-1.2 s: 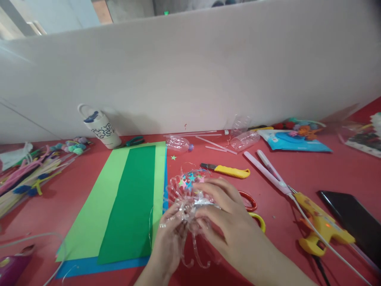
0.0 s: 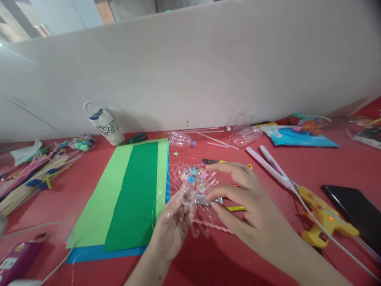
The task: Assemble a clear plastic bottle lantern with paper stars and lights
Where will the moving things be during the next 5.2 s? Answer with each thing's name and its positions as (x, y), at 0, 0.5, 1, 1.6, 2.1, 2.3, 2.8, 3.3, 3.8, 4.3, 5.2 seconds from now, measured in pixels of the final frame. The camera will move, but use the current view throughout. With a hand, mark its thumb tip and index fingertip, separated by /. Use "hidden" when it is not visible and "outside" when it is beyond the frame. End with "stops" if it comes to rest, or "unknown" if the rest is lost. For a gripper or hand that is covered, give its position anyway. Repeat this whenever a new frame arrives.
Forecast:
left hand: (184, 199)/(183, 191) (184, 198)/(185, 191) (184, 198)/(187, 194) (189, 198)/(192, 197) (192, 202)/(195, 193) (193, 202)/(193, 194) (189, 202)/(194, 192) (186, 203)/(189, 192) (183, 202)/(185, 193) (187, 201)/(188, 192) (183, 199)/(185, 190)
right hand: (218, 199)/(211, 207) (220, 199)/(212, 204) (215, 205)/(205, 211) (209, 204)/(201, 211) (208, 201)/(207, 213) (207, 200)/(206, 212) (209, 206)/(203, 213) (226, 203)/(217, 204) (216, 214)/(202, 221) (205, 208)/(198, 212) (202, 206)/(195, 212)

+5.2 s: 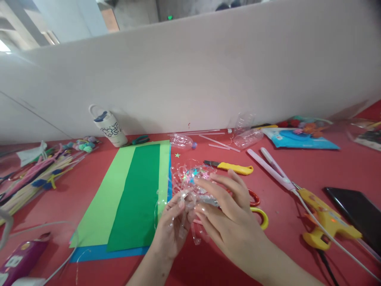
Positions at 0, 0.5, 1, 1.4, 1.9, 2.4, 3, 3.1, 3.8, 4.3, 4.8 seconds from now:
clear plastic bottle top with curled strips: (190, 199) (186, 198) (188, 196) (191, 198) (194, 199) (196, 201) (197, 201) (198, 201) (195, 202) (191, 200) (191, 199)
left hand: (185, 200)/(187, 190) (181, 199)/(182, 191) (185, 198)/(186, 193) (186, 199)/(188, 194) (189, 200)/(194, 194) (190, 200)/(193, 194) (192, 201)/(193, 193) (192, 202)/(194, 194) (189, 200)/(190, 193) (186, 199)/(185, 191) (187, 199)/(186, 190)
right hand: (203, 205)/(197, 211) (240, 197)/(225, 203) (218, 205)/(206, 208) (210, 203)/(202, 206) (211, 202)/(206, 209) (208, 202)/(209, 212) (206, 201)/(206, 213) (205, 201)/(205, 212) (215, 201)/(212, 208) (210, 208)/(201, 209) (205, 205)/(199, 210)

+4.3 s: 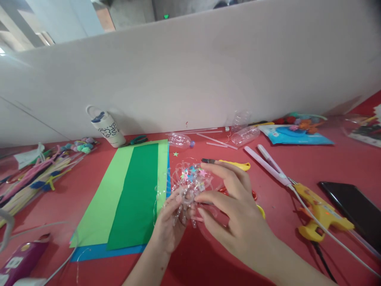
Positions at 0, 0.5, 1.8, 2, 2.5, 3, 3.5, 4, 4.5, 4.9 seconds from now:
right hand: (207, 204)/(198, 206) (202, 201)/(196, 207) (218, 201)/(204, 191) (213, 201)/(208, 206) (204, 203)/(199, 204) (203, 202)/(197, 203) (203, 199)/(200, 199) (203, 202)/(197, 210) (201, 204)/(198, 208) (204, 201)/(202, 207)

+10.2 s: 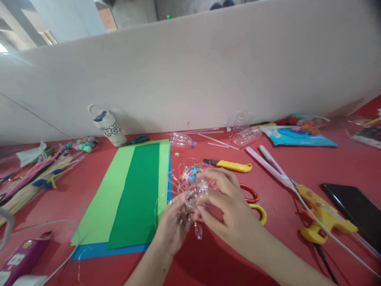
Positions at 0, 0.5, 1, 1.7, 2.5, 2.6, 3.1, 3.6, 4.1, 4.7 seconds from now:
left hand: (189, 195)/(193, 194) (184, 197)/(186, 194) (183, 197)/(185, 189) (188, 194)/(192, 194) (189, 194)/(193, 202) (189, 195)/(192, 202) (189, 195)/(193, 196) (192, 196)/(197, 201) (191, 195)/(195, 203) (192, 195)/(194, 193)
right hand: (205, 202)/(200, 209) (208, 204)/(198, 207) (220, 196)/(213, 202) (206, 203)/(200, 209) (208, 204)/(203, 210) (208, 202)/(202, 206) (207, 200)/(202, 209) (207, 201)/(206, 210) (208, 199)/(204, 207) (208, 198)/(204, 206)

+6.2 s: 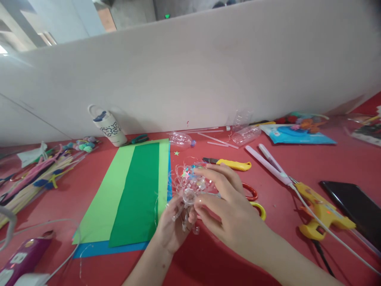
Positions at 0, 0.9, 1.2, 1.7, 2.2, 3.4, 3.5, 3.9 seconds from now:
left hand: (189, 200)/(189, 198) (188, 193)/(192, 195) (186, 193)/(193, 195) (188, 193)/(191, 195) (188, 194)/(193, 199) (189, 196)/(191, 201) (188, 196)/(191, 200) (186, 195)/(187, 202)
right hand: (203, 202)/(199, 209) (207, 197)/(200, 201) (217, 188)/(210, 190) (208, 200)/(203, 203) (219, 192)/(210, 194) (207, 199)/(202, 208) (207, 199)/(202, 208) (205, 204)/(197, 212)

